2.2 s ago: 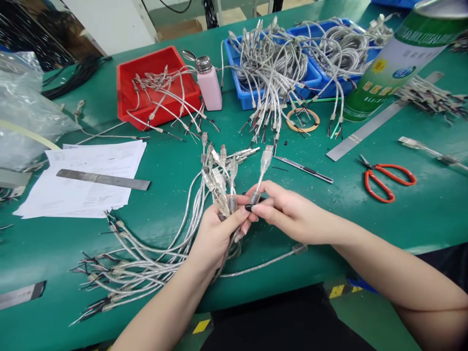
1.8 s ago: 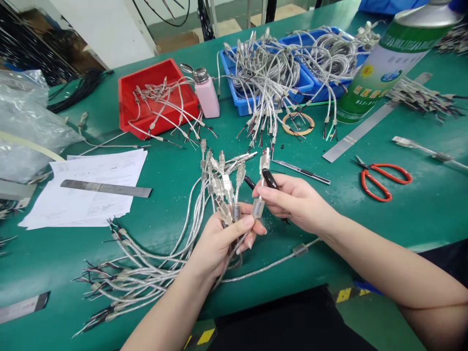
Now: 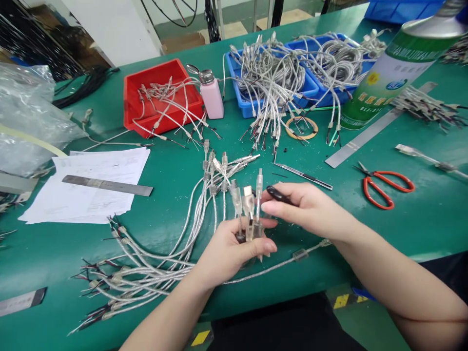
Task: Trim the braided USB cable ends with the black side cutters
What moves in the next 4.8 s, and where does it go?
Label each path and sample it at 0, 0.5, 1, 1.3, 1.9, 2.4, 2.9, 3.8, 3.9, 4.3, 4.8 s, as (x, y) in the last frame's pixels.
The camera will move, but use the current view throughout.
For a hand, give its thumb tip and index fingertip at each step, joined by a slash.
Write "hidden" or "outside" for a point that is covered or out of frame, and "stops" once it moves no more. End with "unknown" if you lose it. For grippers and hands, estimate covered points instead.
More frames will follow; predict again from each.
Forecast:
black side cutters: (279, 196) (276, 190) (258, 197) (257, 206) (260, 198) (259, 199) (273, 190) (252, 213) (255, 197) (274, 192) (251, 212)
bunch of braided USB cables: (249, 224) (237, 222) (235, 220) (234, 221) (230, 217) (229, 217) (232, 218) (230, 216) (231, 217) (235, 218) (228, 218)
left hand: (277, 244)/(274, 224) (262, 223)/(260, 215) (264, 223)/(255, 217) (260, 222)/(257, 215) (258, 219)/(254, 211) (256, 218)/(252, 212) (260, 221)/(258, 213) (255, 218)/(254, 211) (255, 219)/(257, 213) (260, 225)/(260, 214) (257, 222)/(251, 216)
right hand: (263, 202)/(267, 209) (267, 192)/(268, 198) (260, 204)/(263, 219) (260, 209)/(258, 215) (260, 201)/(251, 201) (260, 205)/(260, 214) (261, 194)/(258, 199) (256, 214)/(250, 211) (260, 201)/(268, 218) (262, 193)/(262, 200) (260, 209)/(249, 208)

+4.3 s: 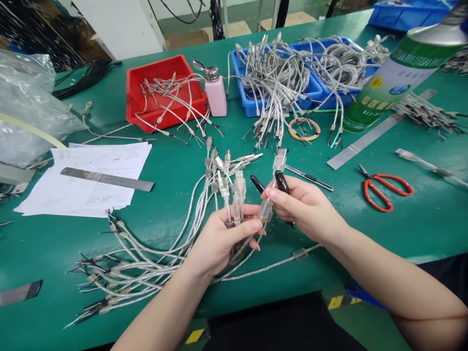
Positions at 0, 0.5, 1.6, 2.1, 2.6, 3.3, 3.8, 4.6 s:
black side cutters: (279, 189) (255, 208) (281, 202) stops
bunch of braided USB cables: (238, 214) (232, 215) (228, 213) (213, 206) (235, 211) (233, 217) (228, 211) (225, 213)
metal craft knife: (306, 176) (306, 176) (301, 170) (294, 179) (285, 192) (274, 213) (278, 198) (267, 213)
left hand: (264, 222)/(263, 211) (260, 219)/(254, 213) (249, 213)/(244, 205) (230, 209)/(227, 197) (255, 235)/(252, 209) (264, 225)/(252, 212) (250, 216)/(245, 204) (244, 215)/(244, 205)
right hand: (267, 190)/(266, 198) (264, 205)/(253, 205) (287, 168)/(291, 169) unknown

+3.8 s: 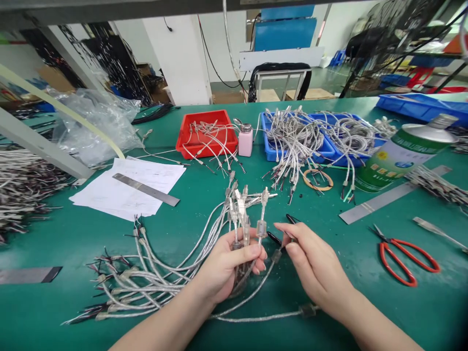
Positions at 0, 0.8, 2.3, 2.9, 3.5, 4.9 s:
metal craft knife: (290, 237) (277, 247) stops
right hand: (287, 245)/(275, 231) (276, 249)/(266, 236) stops

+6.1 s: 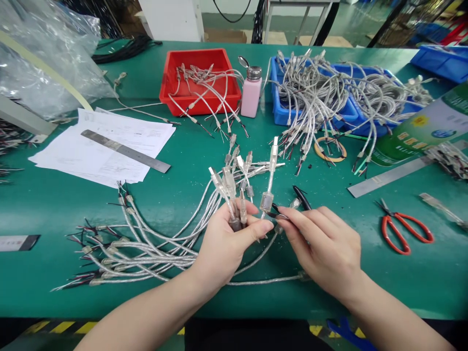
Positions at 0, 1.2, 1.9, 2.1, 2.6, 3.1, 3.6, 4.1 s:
black side cutters: (301, 200) (301, 200) (301, 200) (301, 200) (301, 200) (292, 203) (284, 220) (289, 218)
bunch of braided USB cables: (243, 216) (252, 212) (249, 211) (249, 211) (250, 212) (246, 214) (253, 218) (257, 220)
metal craft knife: (284, 219) (301, 215) (291, 221) (291, 219) (314, 188) (324, 206) stops
left hand: (272, 221)/(255, 214) (276, 221)/(270, 209) (272, 219)/(265, 206) (272, 218)/(267, 206) (274, 218)/(268, 204) (273, 217)/(264, 206) (283, 226)/(272, 218) (285, 228)/(275, 222)
right hand: (282, 224)/(279, 211) (298, 224)/(283, 210) (285, 224)/(276, 212) (285, 220)/(280, 209) (310, 190)/(306, 185) (282, 210)/(285, 211) (291, 224)/(275, 209) (292, 228)/(278, 214)

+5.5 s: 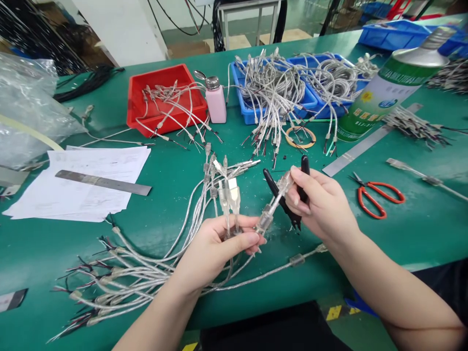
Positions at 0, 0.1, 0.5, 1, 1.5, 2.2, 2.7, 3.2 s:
black side cutters: (292, 198) (287, 201) (246, 216) (271, 202) (254, 222) (280, 200) (279, 199) (276, 190)
left hand: (262, 235)/(261, 224) (261, 230)/(256, 226) (258, 225)/(252, 222) (260, 227)/(262, 222) (260, 227)/(257, 223) (263, 226)/(263, 227) stops
right hand: (291, 168)/(297, 191) (286, 168)/(287, 190) (259, 220)/(248, 211) (264, 196)/(271, 204) (261, 223)/(254, 217) (266, 195)/(257, 202) (266, 194)/(272, 207) (272, 191)/(263, 205)

